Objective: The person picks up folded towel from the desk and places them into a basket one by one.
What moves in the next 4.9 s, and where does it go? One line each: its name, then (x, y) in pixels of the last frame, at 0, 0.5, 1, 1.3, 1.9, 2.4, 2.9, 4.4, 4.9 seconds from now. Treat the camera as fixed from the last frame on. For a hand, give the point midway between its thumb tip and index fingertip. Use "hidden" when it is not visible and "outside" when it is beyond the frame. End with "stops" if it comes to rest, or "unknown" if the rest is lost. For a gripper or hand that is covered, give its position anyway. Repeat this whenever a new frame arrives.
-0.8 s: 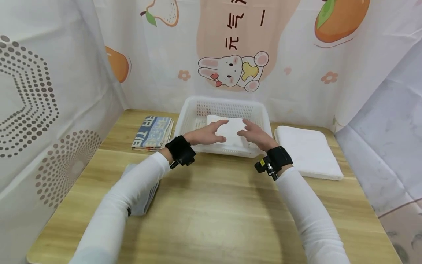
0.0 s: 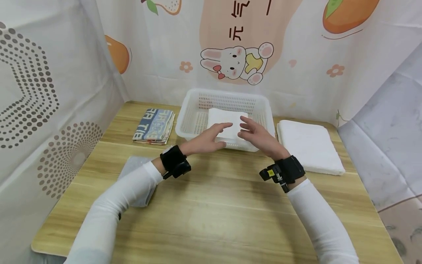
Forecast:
left hand: (233, 133) (232, 142) (232, 147) (232, 148) (231, 149) (231, 150) (231, 150) (230, 154) (230, 154)
right hand: (244, 124) (240, 134) (242, 144) (247, 148) (258, 152) (274, 150) (286, 149) (321, 143) (323, 140)

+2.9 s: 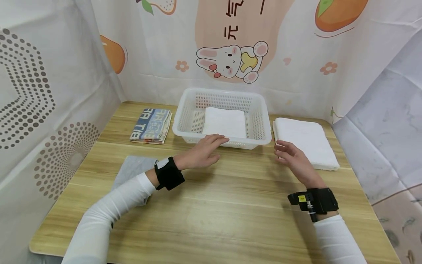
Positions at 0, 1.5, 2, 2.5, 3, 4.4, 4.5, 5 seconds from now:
right hand: (282, 146) (316, 140) (318, 137) (316, 135) (319, 139) (321, 144) stops

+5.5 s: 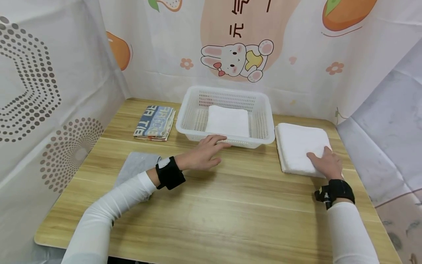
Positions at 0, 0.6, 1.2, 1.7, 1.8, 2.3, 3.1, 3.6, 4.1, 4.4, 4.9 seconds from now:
large folded white towel: (305, 149) (305, 153) (304, 156) (303, 158) (303, 158) (302, 161) (300, 163) (299, 165) (299, 167) stops
left hand: (229, 153) (229, 153) (229, 153) (229, 152) (229, 152) (229, 153) (226, 158) stops
right hand: (325, 150) (324, 153) (323, 156) (323, 158) (323, 158) (323, 161) (322, 162) (321, 165) (321, 167) (320, 168) (319, 170)

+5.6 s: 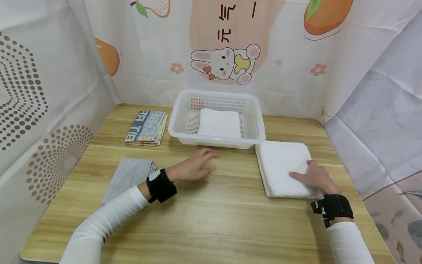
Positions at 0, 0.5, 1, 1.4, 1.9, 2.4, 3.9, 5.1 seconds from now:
large folded white towel: (287, 169) (284, 169) (282, 170) (280, 170) (279, 169) (279, 169) (274, 180) (258, 179)
left hand: (219, 163) (220, 163) (220, 164) (220, 164) (221, 169) (222, 172) stops
right hand: (307, 169) (304, 169) (301, 169) (299, 169) (298, 170) (298, 170) (293, 178) (280, 179)

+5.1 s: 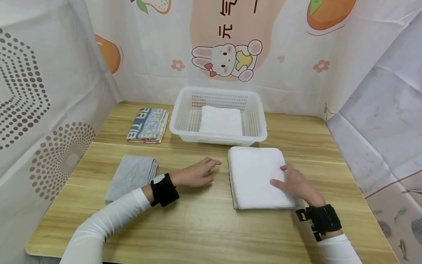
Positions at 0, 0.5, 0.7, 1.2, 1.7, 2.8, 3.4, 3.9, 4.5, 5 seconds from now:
large folded white towel: (260, 177) (253, 176) (250, 176) (245, 177) (242, 177) (236, 181) (235, 182) (233, 186) (230, 185) (230, 171)
left hand: (221, 171) (221, 170) (221, 169) (221, 170) (221, 170) (223, 173) (225, 181) (222, 186) (218, 185) (216, 170)
right hand: (281, 176) (278, 176) (276, 177) (273, 179) (268, 177) (260, 180) (254, 182) (253, 188) (252, 187) (254, 172)

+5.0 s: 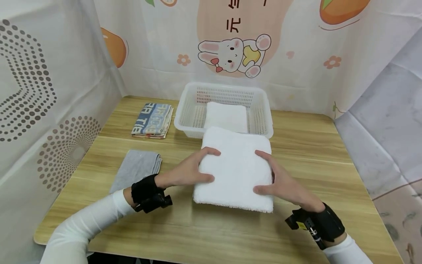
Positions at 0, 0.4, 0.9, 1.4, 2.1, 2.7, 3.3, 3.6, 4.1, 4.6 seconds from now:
large folded white towel: (235, 169) (234, 151) (236, 124) (235, 107) (229, 110) (227, 113) stops
left hand: (221, 167) (221, 148) (222, 120) (222, 103) (220, 107) (218, 109) (219, 114) stops
right hand: (258, 171) (258, 153) (261, 126) (257, 111) (249, 113) (247, 119) stops

